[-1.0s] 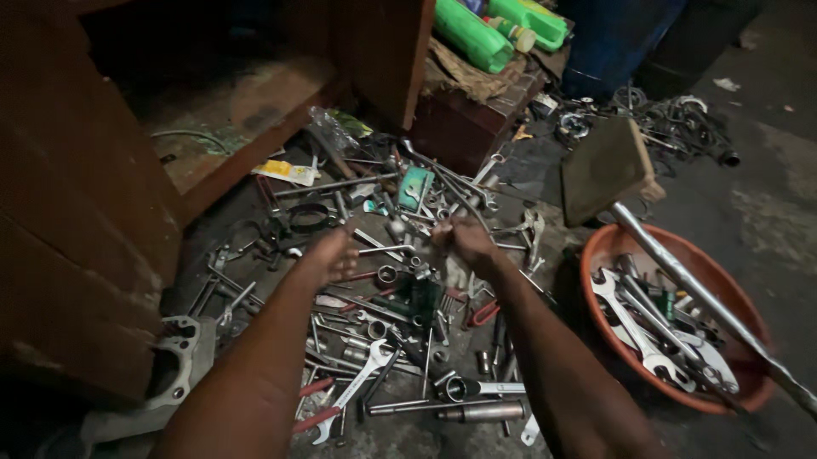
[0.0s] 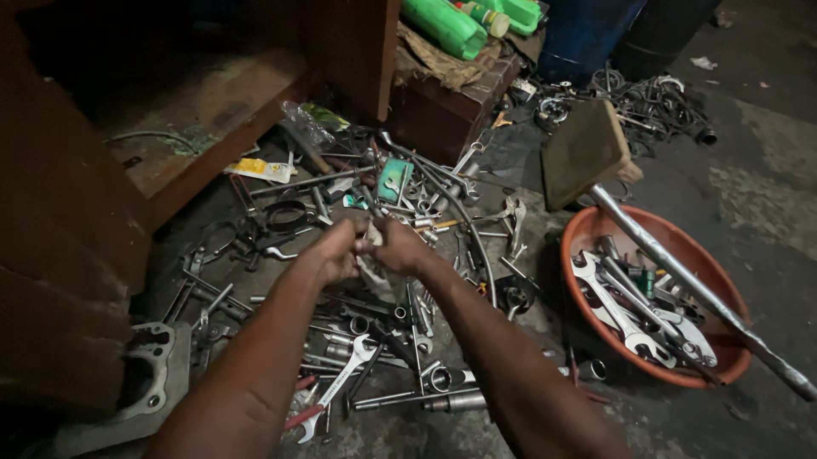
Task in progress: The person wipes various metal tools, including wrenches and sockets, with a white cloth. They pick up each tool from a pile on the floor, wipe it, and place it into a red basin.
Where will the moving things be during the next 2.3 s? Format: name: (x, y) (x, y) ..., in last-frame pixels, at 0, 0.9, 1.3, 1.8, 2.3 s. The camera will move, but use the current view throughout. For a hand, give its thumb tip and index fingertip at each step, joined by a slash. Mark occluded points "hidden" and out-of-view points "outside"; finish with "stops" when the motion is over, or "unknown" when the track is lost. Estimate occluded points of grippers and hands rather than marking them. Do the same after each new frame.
dirty white cloth: (371, 259) (386, 257) (389, 270) (364, 286) (400, 262)
slim metal socket tool: (373, 212) (375, 213) (372, 230) (360, 230) (362, 243)
left hand: (367, 225)/(374, 232) (386, 230)/(380, 232) (365, 217)/(363, 219) (341, 207)/(362, 216) (354, 260)/(352, 269)
right hand: (355, 250)/(367, 231) (385, 255)/(392, 243) (375, 255)/(394, 248) (355, 245)/(361, 227) (402, 234)/(394, 232)

